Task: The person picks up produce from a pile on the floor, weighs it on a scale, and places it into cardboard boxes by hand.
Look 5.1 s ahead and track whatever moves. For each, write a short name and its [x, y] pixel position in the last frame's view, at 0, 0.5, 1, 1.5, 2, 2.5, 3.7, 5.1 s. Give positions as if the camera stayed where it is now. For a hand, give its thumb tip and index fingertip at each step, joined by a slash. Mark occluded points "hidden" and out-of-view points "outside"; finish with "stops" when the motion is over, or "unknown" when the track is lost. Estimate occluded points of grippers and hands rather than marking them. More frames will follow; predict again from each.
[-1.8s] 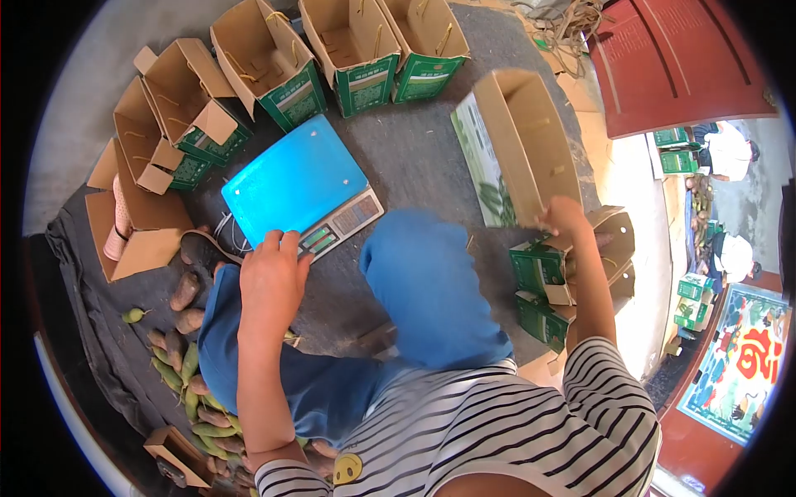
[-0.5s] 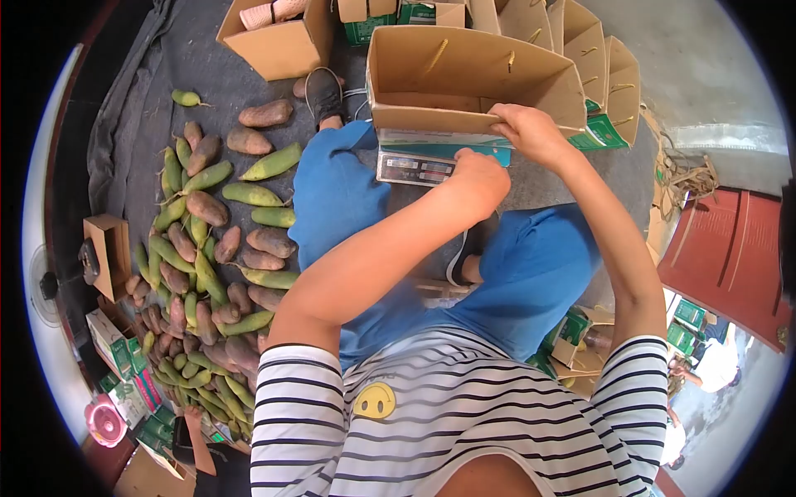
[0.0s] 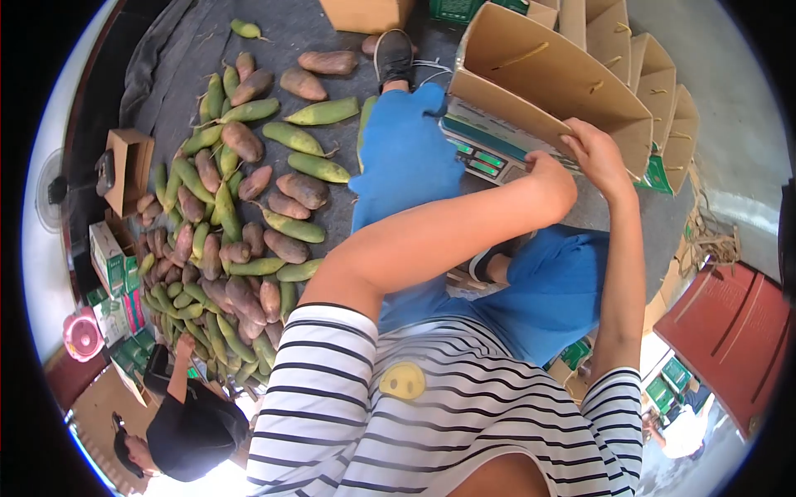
green radish: [298, 271] [298, 271] [298, 271] [298, 271] [298, 271] [301, 264] [532, 105] [532, 105]
left hand: [541, 205]/[545, 191] [544, 202]/[551, 191] [586, 116]/[601, 73] [301, 228]/[292, 225] [324, 261]/[325, 251] [319, 273]/[319, 262] [359, 194]/[350, 185] [336, 228]/[330, 223]

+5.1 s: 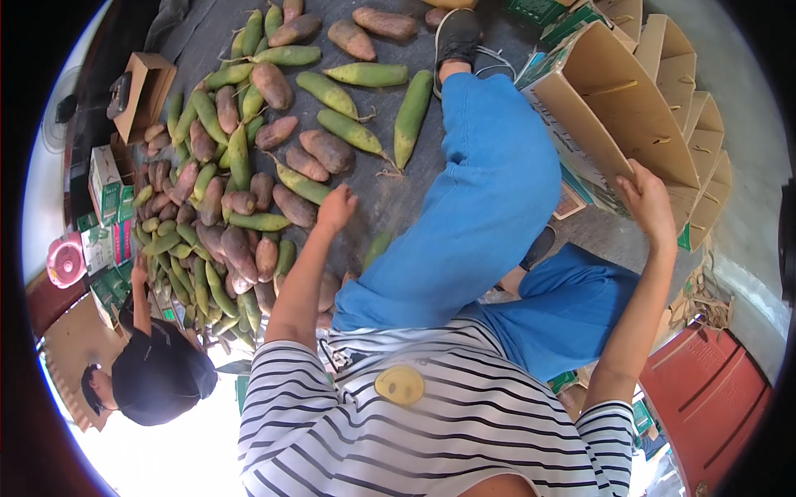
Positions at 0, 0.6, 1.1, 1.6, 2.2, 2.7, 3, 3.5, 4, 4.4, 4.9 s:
open cardboard box with white and green print: [609, 124] [616, 120] [625, 127] [626, 129] [614, 121] [613, 119] [629, 128] [635, 141] [630, 135] stops
long thick green radish: [412, 117] [420, 107] [488, 39] [630, 152] stops
plump purple-brown root vegetable: [327, 150] [327, 150] [327, 150] [327, 150] [327, 150] [329, 149] [354, 165] [553, 44] [594, 114] stops
left hand: [356, 199]/[350, 192] [431, 138]/[411, 136] [482, 103]/[456, 65] [467, 101]/[458, 82] [338, 145]/[325, 152] [344, 137]/[338, 155] [356, 158]/[361, 165] [610, 127]/[595, 46] [433, 109]/[424, 98] [386, 168]/[379, 156] [386, 162]/[388, 157]

